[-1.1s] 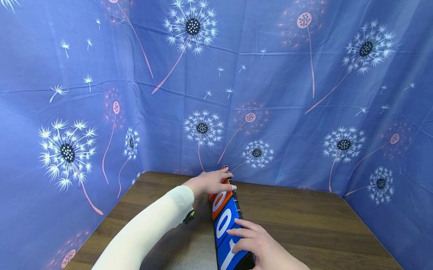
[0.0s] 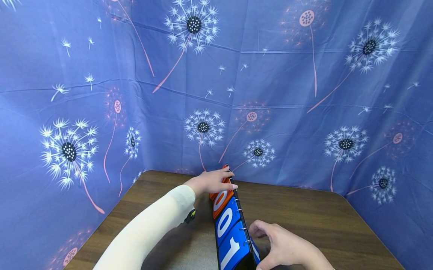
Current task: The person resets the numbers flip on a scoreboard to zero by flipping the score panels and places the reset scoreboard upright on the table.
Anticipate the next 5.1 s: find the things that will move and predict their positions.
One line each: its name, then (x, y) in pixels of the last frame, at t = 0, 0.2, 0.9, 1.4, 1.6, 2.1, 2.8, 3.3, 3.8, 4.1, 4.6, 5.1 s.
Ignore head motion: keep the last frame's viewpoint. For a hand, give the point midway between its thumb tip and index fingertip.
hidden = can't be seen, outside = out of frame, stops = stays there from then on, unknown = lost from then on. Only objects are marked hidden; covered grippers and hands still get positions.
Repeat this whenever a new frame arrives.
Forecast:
right hand: (257, 250) (257, 251) (266, 250) (282, 236) (284, 225) (281, 221) (268, 213) (256, 227) (240, 239) (236, 247) (235, 258) (245, 242)

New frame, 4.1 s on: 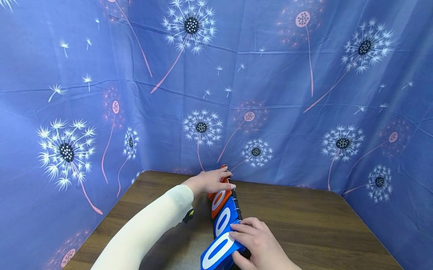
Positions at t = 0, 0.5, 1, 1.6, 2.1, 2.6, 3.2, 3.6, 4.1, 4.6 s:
left hand: (239, 182) (239, 182) (235, 172) (235, 169) (227, 171) (206, 174) (187, 182) (184, 187) (184, 189) unknown
right hand: (234, 246) (233, 257) (242, 241) (242, 231) (254, 232) (274, 223) (281, 207) (281, 199) (280, 197) unknown

